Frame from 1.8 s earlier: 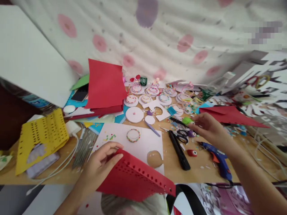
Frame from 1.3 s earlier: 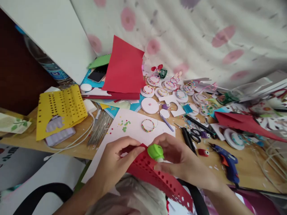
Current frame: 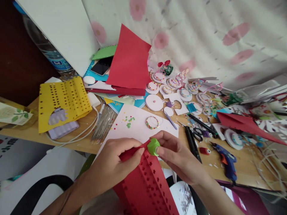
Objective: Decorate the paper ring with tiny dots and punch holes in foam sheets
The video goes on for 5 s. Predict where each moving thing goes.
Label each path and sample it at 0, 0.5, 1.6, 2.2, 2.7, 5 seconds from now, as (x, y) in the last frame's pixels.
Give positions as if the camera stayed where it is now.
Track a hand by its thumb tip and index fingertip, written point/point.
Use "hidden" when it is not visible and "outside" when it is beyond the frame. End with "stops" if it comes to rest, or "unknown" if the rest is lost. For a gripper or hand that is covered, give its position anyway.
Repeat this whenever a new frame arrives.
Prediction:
red perforated sheet: (143, 184) (143, 184) (142, 184) (138, 183) (131, 180) (149, 160)
green craft punch: (153, 147) (153, 148) (151, 149) (145, 141) (137, 137) (209, 119)
purple craft punch: (169, 104) (169, 104) (169, 104) (169, 104) (169, 104) (172, 99)
left hand: (142, 147)/(144, 155) (142, 149)/(146, 158) (139, 148)/(142, 159) (152, 162)/(148, 140) (143, 142)/(144, 133) (134, 143)/(132, 134)
right hand: (156, 150)/(153, 142) (155, 158)/(147, 143) (146, 160)/(146, 151) (138, 148)/(141, 144) (135, 144)/(133, 140) (173, 99)/(176, 99)

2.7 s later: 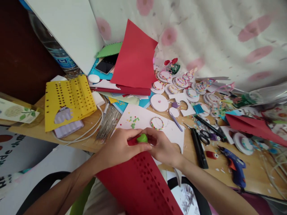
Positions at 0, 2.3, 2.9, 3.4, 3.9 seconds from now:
red perforated sheet: (137, 184) (155, 163) (149, 192) (152, 201) (159, 203)
green craft punch: (143, 139) (216, 122) stops
purple craft punch: (175, 105) (178, 100) (167, 159) (165, 167) (166, 167)
left hand: (150, 145)/(150, 135) (140, 146)/(138, 135) (143, 160)/(143, 162) (146, 172)/(145, 177) (145, 157)/(124, 170)
right hand: (140, 147)/(138, 142) (180, 100)/(183, 100) (154, 168)/(161, 172) (151, 175)/(160, 183) (153, 173)/(163, 184)

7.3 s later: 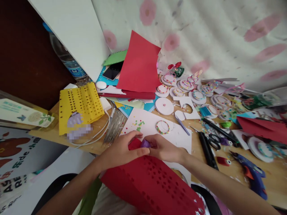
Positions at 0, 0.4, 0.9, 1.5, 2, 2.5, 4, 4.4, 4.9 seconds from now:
red perforated sheet: (148, 182) (146, 177) (140, 175) (140, 176) (138, 175) (140, 171) (142, 178) (139, 180) (136, 182)
purple craft punch: (145, 145) (141, 136) (149, 134) (146, 139) (147, 139) (148, 138) (148, 143) (147, 145) (144, 145)
left hand: (146, 149)/(145, 137) (145, 142)/(144, 142) (137, 149)/(134, 151) (137, 149)/(125, 154) (137, 148)/(126, 154) (137, 146)/(130, 151) (140, 149)/(130, 156) (138, 151)/(128, 159) (138, 150)/(131, 156)
right hand: (141, 151)/(147, 152) (139, 141)/(143, 143) (145, 140)/(142, 136) (145, 144)/(142, 141) (145, 144)/(142, 139) (147, 147)/(143, 134) (149, 153)/(141, 143) (148, 154)/(140, 145) (143, 156)/(140, 146)

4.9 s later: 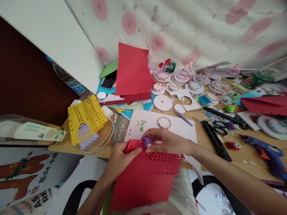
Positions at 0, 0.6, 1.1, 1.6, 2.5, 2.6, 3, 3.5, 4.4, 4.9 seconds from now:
red perforated sheet: (144, 176) (143, 171) (144, 168) (141, 167) (137, 171) (137, 172) (139, 183) outside (166, 208) (145, 200)
purple craft punch: (147, 142) (146, 140) (144, 137) (143, 136) (149, 129) (149, 134) (153, 146) (169, 180) (182, 165) (152, 156)
left hand: (142, 147)/(137, 154) (140, 144)/(136, 149) (147, 143)/(146, 134) (139, 142)/(139, 140) (134, 145)/(135, 143) (134, 146)/(136, 143) (139, 159)/(139, 153) (148, 196)/(146, 183) (162, 176)/(155, 172) (137, 164)/(137, 157)
right hand: (147, 151)/(143, 143) (144, 148)/(144, 145) (147, 142)/(144, 142) (141, 142)/(140, 139) (146, 133)/(144, 133) (146, 139)/(145, 136) (151, 158)/(147, 147) (168, 199)/(162, 182) (191, 186)/(180, 171) (154, 172)/(152, 161)

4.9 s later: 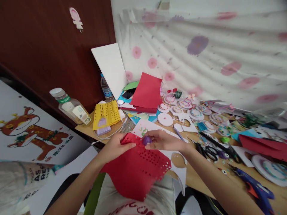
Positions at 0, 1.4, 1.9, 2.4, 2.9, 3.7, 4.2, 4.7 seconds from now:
red perforated sheet: (135, 167) (137, 159) (134, 160) (132, 169) (134, 166) (133, 164) (134, 163) (134, 161)
purple craft punch: (147, 141) (146, 136) (145, 133) (145, 135) (146, 135) (147, 133) (153, 127) (146, 140)
left hand: (136, 143)/(136, 142) (147, 140)/(149, 135) (136, 141)/(136, 140) (134, 150)/(136, 146) (135, 147)/(136, 145) (136, 145)/(136, 144) (136, 146)/(136, 144) (136, 143)/(137, 144)
right hand: (145, 148)/(146, 146) (146, 141)/(145, 140) (142, 136)/(143, 136) (143, 132)/(143, 134) (144, 130)/(146, 134) (148, 129)/(149, 133) (155, 123)/(149, 131) (144, 144)/(145, 141)

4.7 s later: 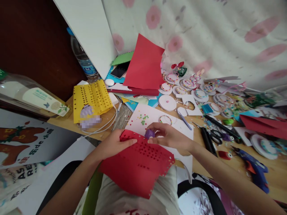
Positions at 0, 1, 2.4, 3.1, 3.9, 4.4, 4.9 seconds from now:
red perforated sheet: (135, 163) (135, 165) (142, 171) (134, 158) (136, 162) (134, 161) (130, 163)
purple craft punch: (149, 134) (151, 139) (153, 139) (146, 127) (150, 122) (150, 134) (148, 134)
left hand: (137, 140)/(137, 138) (138, 137)/(137, 139) (159, 157)/(156, 139) (150, 138)/(149, 127) (141, 137)/(138, 139) (143, 136)/(140, 140) (152, 150)/(149, 130)
right hand: (148, 141)/(148, 135) (149, 147)/(149, 141) (150, 148)/(147, 146) (143, 131)/(142, 131) (148, 126)/(147, 125) (149, 140)/(147, 137) (150, 139)/(145, 138)

